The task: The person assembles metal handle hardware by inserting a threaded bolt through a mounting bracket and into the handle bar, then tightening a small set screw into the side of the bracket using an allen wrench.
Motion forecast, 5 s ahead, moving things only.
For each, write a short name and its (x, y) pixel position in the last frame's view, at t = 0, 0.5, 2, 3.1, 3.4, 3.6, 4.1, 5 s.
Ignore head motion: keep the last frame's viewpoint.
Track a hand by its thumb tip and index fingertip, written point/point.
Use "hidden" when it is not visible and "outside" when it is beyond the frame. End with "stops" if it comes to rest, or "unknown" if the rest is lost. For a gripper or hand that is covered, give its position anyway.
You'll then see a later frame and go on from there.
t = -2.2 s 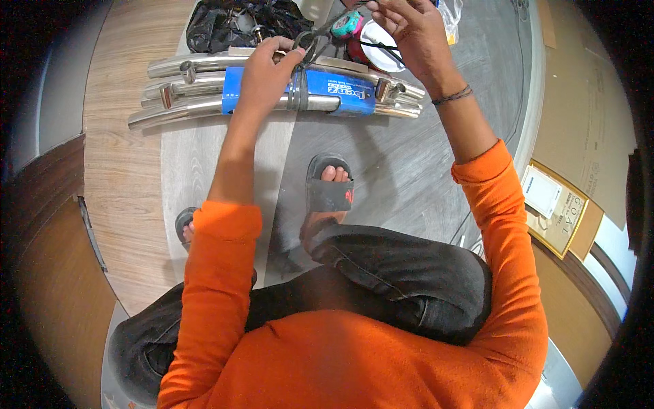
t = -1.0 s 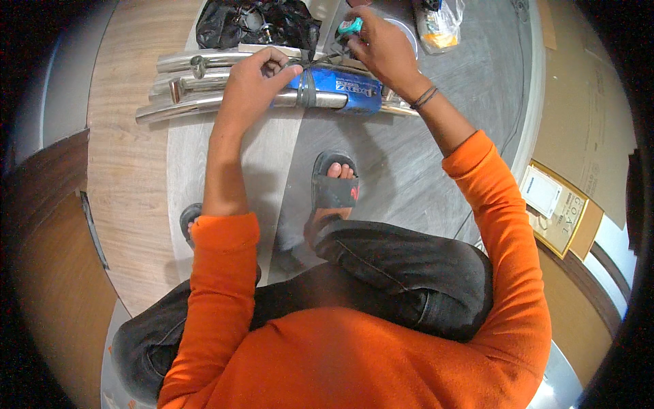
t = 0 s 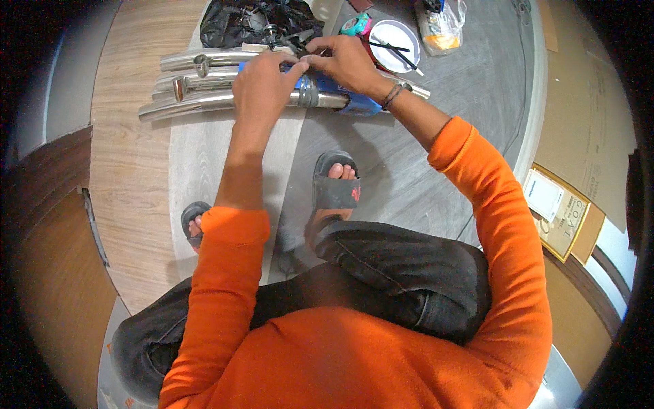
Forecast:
long dark rubber strap: (308, 80) (314, 72) (332, 45) hidden hidden (346, 99) (320, 93) (371, 114)
blue cardboard box: (322, 90) (322, 90) (314, 91) (260, 108) (262, 94) (270, 96) (300, 104) (294, 107)
bundle of steel door handles: (289, 92) (289, 92) (285, 85) (243, 97) (239, 91) (242, 91) (237, 102) (247, 102)
left hand: (301, 66)/(291, 61) (313, 58)/(308, 52) (326, 106)/(331, 80) (334, 95)/(318, 88) (358, 96)/(338, 84) (368, 113)/(357, 97) (314, 52)/(319, 46) (326, 67)/(324, 51)
right hand: (303, 61)/(309, 51) (312, 72)/(322, 58) (449, 11)/outside (332, 137)/(342, 104) (339, 119)/(349, 91) (339, 122)/(348, 88) (317, 133)/(317, 130) (406, 118)/(360, 124)

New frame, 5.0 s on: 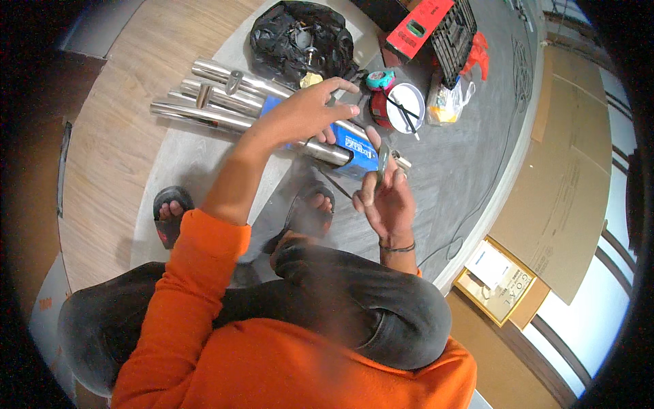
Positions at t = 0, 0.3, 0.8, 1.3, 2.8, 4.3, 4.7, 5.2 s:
long dark rubber strap: (380, 164) (411, 214) (327, 126) (349, 181) (402, 205) (407, 110) stops
blue cardboard box: (337, 138) (337, 138) (337, 138) (337, 138) (315, 106) (331, 113) (325, 119) (328, 119)
bundle of steel door handles: (268, 110) (268, 110) (268, 110) (268, 110) (296, 90) (313, 92) (324, 98) (331, 101)
left hand: (358, 112)/(356, 95) (354, 96)/(356, 86) (340, 78)/(351, 92) (349, 83)/(352, 85) (389, 291)/(379, 283) (293, 83)/(283, 75) (289, 88)/(282, 84) (304, 78)/(299, 80)
right hand: (410, 175)/(370, 169) (508, 246)/(485, 243) (347, 181)/(353, 172) (366, 183)/(342, 185) (339, 146)/(330, 111) (419, 163)/(421, 162) (373, 145)/(365, 149) (375, 157)/(371, 153)

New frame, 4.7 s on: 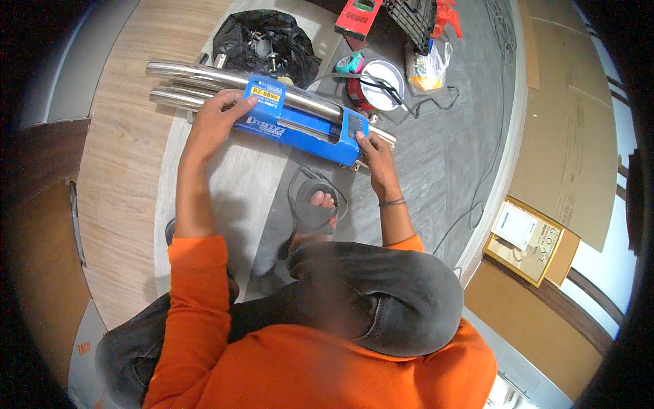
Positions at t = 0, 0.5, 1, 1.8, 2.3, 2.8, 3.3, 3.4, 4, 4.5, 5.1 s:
blue cardboard box: (301, 121) (303, 120) (301, 120) (305, 117) (303, 117) (296, 164) (291, 201) (290, 196) (309, 139) stops
bundle of steel door handles: (281, 105) (285, 109) (287, 114) (215, 105) stops
steel door handle bar: hidden hidden hidden (313, 114) (314, 121) (224, 67) (292, 78) (292, 70) (271, 60) (262, 36) outside
left hand: (254, 102)/(250, 100) (267, 89)/(266, 90) (261, 98)/(263, 85) (260, 93)/(265, 94) (255, 92)/(255, 69) (247, 96)/(283, 102) (267, 160)/(261, 154) (284, 159)/(278, 153) (163, 59)/(168, 53) (67, 49)/(108, 3) (273, 8)/(280, 8)
right hand: (359, 134)/(353, 139) (362, 145)/(359, 141) (371, 150)/(370, 143) (368, 135)/(374, 122) (371, 132)/(376, 117) (368, 150)/(376, 136) (372, 143)/(384, 130) (372, 144)/(382, 131) (401, 146)/(407, 125) (385, 192)/(384, 136) (365, 74)/outside

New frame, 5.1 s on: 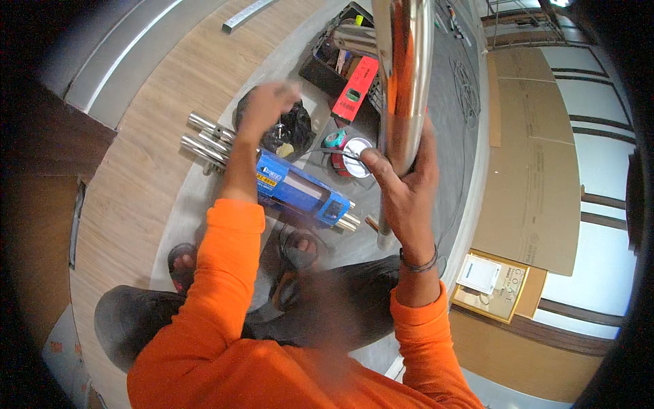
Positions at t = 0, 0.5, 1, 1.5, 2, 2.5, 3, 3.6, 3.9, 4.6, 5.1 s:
steel door handle bar: (404, 118) (413, 98) (435, 97) (443, 105) (376, 87) (370, 83) (376, 82) (376, 83) (385, 88) (381, 90) (381, 97)
threaded bolt with round mounting bracket: hidden hidden hidden (320, 80) (271, 60) (279, 56) (288, 55) (289, 57) (301, 57) (301, 70) (302, 74)
left hand: (293, 92)/(295, 91) (281, 129)/(281, 130) (284, 132)/(284, 128) (315, 91)/(313, 66) (280, 71)/(256, 52) (278, 73)/(263, 52) (289, 77)/(273, 50) (280, 76)/(280, 54) (287, 73)/(287, 53) (293, 82)/(288, 60) (290, 86)/(284, 71)
right hand: (358, 155)/(402, 103) (373, 144)/(402, 107) (392, 137)/(412, 112) (414, 129)/(413, 98) (349, 146)/(371, 109) (336, 145)/(357, 111) (342, 143)/(358, 116) (345, 143)/(356, 120) (352, 144)/(358, 116) (369, 140)/(361, 115) (365, 144)/(364, 117)

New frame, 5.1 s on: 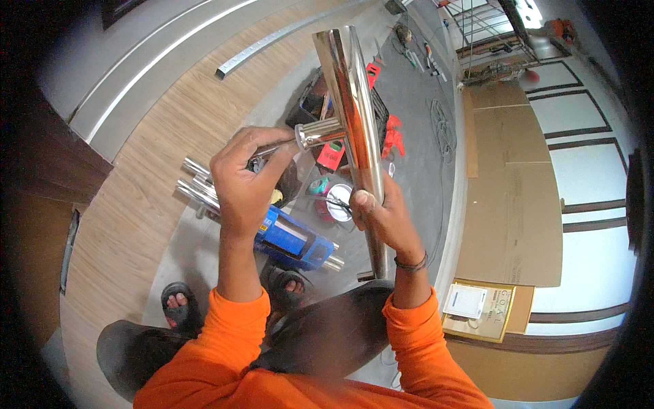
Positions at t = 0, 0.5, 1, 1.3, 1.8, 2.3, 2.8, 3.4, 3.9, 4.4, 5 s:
steel door handle bar: (364, 153) (361, 161) (359, 160) (352, 160) (357, 159) (359, 159) (362, 158) (393, 158) (396, 162) (392, 159) (391, 151)
threaded bolt with round mounting bracket: (299, 137) (295, 143) (294, 148) (290, 152) (291, 156) (294, 158) (294, 157) (300, 157) (335, 172) (333, 169) (322, 156)
left hand: (289, 147)/(284, 134) (292, 149)/(289, 136) (291, 153)/(294, 152) (286, 153)/(291, 154) (300, 160)/(292, 162) (302, 166)/(293, 168) (304, 163)/(293, 166) (299, 164)/(301, 164) (337, 181)/(332, 180) (341, 179)/(337, 173) (333, 171)/(324, 164)
right hand: (351, 196)/(349, 171) (354, 191)/(349, 171) (351, 194)/(349, 170) (347, 198)/(349, 174) (362, 194)/(340, 178) (373, 192)/(338, 183) (374, 196)/(339, 184) (412, 195)/(352, 189) (424, 168)/(364, 181) (420, 161)/(363, 176) (405, 175)/(359, 171)

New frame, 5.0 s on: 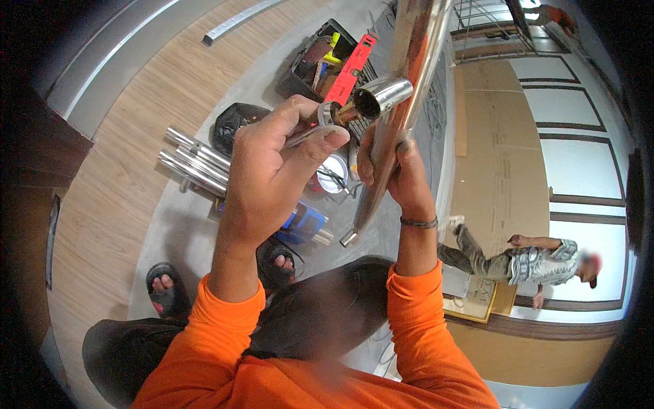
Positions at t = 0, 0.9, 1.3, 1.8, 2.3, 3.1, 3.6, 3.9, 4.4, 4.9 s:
steel door handle bar: (399, 118) (371, 107) (367, 117) (360, 122) (357, 128) (358, 124) (348, 124) (335, 134) (321, 146) (322, 141)
threaded bolt with round mounting bracket: (329, 116) (301, 111) (295, 118) (291, 125) (287, 126) (284, 121) (283, 125) (273, 134) (253, 152) (270, 160)
left hand: (344, 131)/(329, 125) (317, 126)/(302, 119) (289, 123)/(287, 126) (284, 125)/(294, 135) (282, 121)/(293, 136) (281, 117)/(289, 131) (278, 125)/(290, 132) (268, 118)/(279, 132) (262, 123)/(273, 139) (286, 132)/(286, 147)
right hand: (415, 143)/(360, 139) (366, 148)/(366, 137) (360, 152)/(362, 141) (354, 163)/(362, 138) (354, 165)/(357, 137) (357, 157)/(359, 134) (346, 163)/(350, 135) (331, 166)/(337, 138) (305, 170)/(312, 143) (306, 175)/(307, 144)

